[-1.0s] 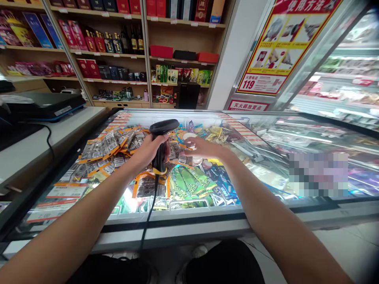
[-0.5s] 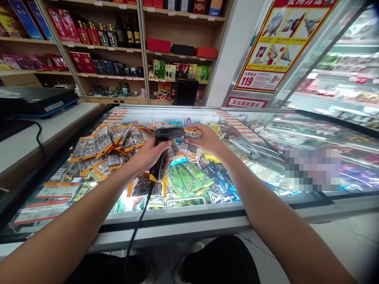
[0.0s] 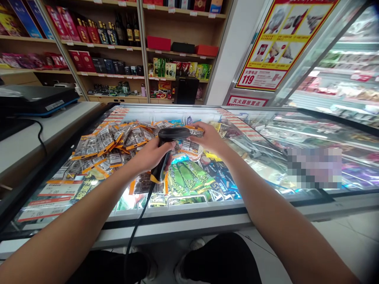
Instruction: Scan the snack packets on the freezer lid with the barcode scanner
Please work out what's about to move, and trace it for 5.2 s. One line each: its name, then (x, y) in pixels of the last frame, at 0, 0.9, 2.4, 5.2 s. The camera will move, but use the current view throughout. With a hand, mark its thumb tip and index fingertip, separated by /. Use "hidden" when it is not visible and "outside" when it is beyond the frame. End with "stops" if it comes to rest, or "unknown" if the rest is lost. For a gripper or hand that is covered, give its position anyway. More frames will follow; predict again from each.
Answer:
black and yellow barcode scanner: (165, 150) (158, 143) (157, 141) (160, 146)
left hand: (177, 143)/(172, 148) (163, 131)/(165, 145) (164, 129)/(162, 139) (172, 137)/(166, 142)
right hand: (188, 137)/(189, 128) (183, 137)/(189, 131) (195, 131)/(194, 126) unknown

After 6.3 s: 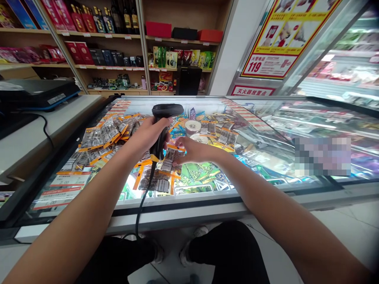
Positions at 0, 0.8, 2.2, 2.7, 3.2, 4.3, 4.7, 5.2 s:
black and yellow barcode scanner: (162, 129) (168, 139) (163, 130) (160, 129) (161, 130) (157, 127) (162, 134) (176, 146)
orange-edged clear snack packet: (172, 155) (194, 130) hidden hidden hidden hidden hidden hidden
orange-edged clear snack packet: hidden hidden (188, 116) (192, 125) hidden hidden hidden hidden
orange-edged clear snack packet: hidden hidden hidden hidden hidden (169, 124) (190, 123) hidden
left hand: (175, 120)/(169, 127) (180, 131)/(176, 138) (169, 117)/(167, 129) (167, 117)/(167, 129) (168, 118)/(167, 129) (162, 117)/(163, 123) (168, 122)/(169, 130) (186, 136)/(183, 145)
right hand: (173, 164)/(174, 145) (193, 139)/(193, 121) (186, 126)/(189, 118) (193, 128)/(197, 120) (182, 139)/(181, 130) (170, 129)/(172, 123) (194, 122)/(195, 118) unknown

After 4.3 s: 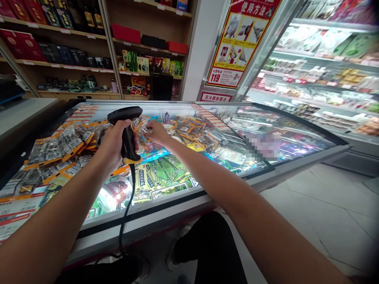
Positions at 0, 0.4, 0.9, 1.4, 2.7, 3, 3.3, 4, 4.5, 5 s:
black and yellow barcode scanner: (127, 133) (134, 139) (149, 151) (148, 147) (138, 144) (143, 150) (143, 151) (114, 124) (137, 142) (155, 156)
orange-edged clear snack packet: (142, 129) (163, 127) hidden hidden hidden hidden hidden hidden hidden hidden
orange-edged clear snack packet: hidden hidden hidden hidden hidden hidden hidden hidden (176, 132) (181, 125)
left hand: (132, 123)/(133, 129) (138, 127)/(140, 135) (158, 140)/(156, 149) (156, 136)/(153, 145) (149, 132)/(147, 143) (154, 138)/(154, 150) (154, 139)/(153, 152) (118, 110)/(121, 120) (146, 130)/(143, 144) (164, 143)/(161, 156)
right hand: (144, 133)/(146, 128) (167, 126)/(168, 122) unknown

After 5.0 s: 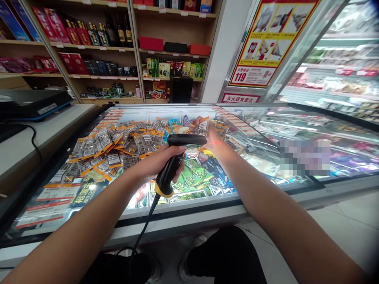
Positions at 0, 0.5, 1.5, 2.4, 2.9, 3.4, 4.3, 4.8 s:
black and yellow barcode scanner: (175, 160) (171, 157) (148, 134) (159, 146) (148, 134) (149, 135) (160, 147) (154, 141)
orange-edged clear snack packet: hidden hidden (167, 165) (185, 137) hidden hidden hidden hidden
orange-edged clear snack packet: hidden hidden hidden hidden hidden (169, 138) (184, 138) hidden
left hand: (185, 147)/(181, 160) (181, 144)/(181, 155) (154, 122)/(154, 132) (169, 135)/(166, 147) (154, 121)/(154, 131) (154, 122)/(155, 132) (171, 138)/(165, 145) (165, 131)/(161, 140)
right hand: (196, 118)/(197, 125) (199, 118)/(201, 123) (166, 172)/(165, 158) (183, 147)/(183, 128) (181, 138)/(180, 121) (171, 144)/(168, 131) (184, 125)/(181, 127) (180, 140)/(185, 145)

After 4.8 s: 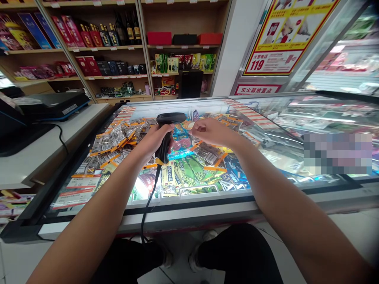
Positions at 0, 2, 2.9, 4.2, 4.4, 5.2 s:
black and yellow barcode scanner: (165, 136) (157, 131) (162, 144) (141, 122) (141, 122) (152, 129)
left hand: (175, 125)/(172, 134) (166, 122)/(163, 132) (166, 153)/(163, 152) (144, 110)/(145, 118) (145, 110)/(145, 118) (161, 120)/(159, 126)

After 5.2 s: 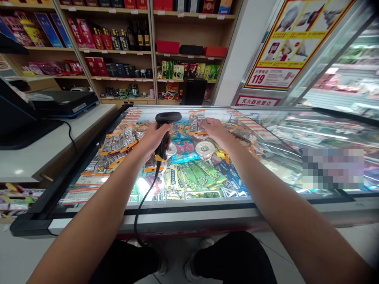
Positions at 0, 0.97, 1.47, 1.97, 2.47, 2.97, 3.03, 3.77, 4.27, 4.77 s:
black and yellow barcode scanner: (164, 134) (186, 149) (158, 127) (155, 127) (162, 133) (175, 146) (176, 146) (159, 130) (165, 135) (172, 143)
orange-edged clear snack packet: (197, 121) (205, 124) hidden hidden hidden hidden hidden hidden hidden hidden
orange-edged clear snack packet: hidden hidden hidden (172, 129) (190, 134) (200, 120) (200, 120) hidden hidden hidden
orange-edged clear snack packet: hidden hidden hidden hidden hidden hidden hidden (175, 135) (178, 133) (197, 119)
left hand: (174, 126)/(170, 131) (198, 147)/(191, 153) (164, 115)/(161, 121) (161, 117)/(160, 123) (170, 124)/(169, 130) (188, 140)/(184, 148) (188, 140)/(183, 151) (165, 119)/(164, 127) (174, 124)/(172, 132) (182, 136)/(178, 142)
right hand: (197, 123)/(205, 127) (204, 130)/(205, 129) (204, 133)/(200, 123) (175, 129)/(174, 129) (189, 131)/(191, 131) (197, 117)/(200, 118) (197, 117)/(200, 118) (187, 132)/(190, 125) (175, 136)/(179, 132) (195, 120)/(196, 121)

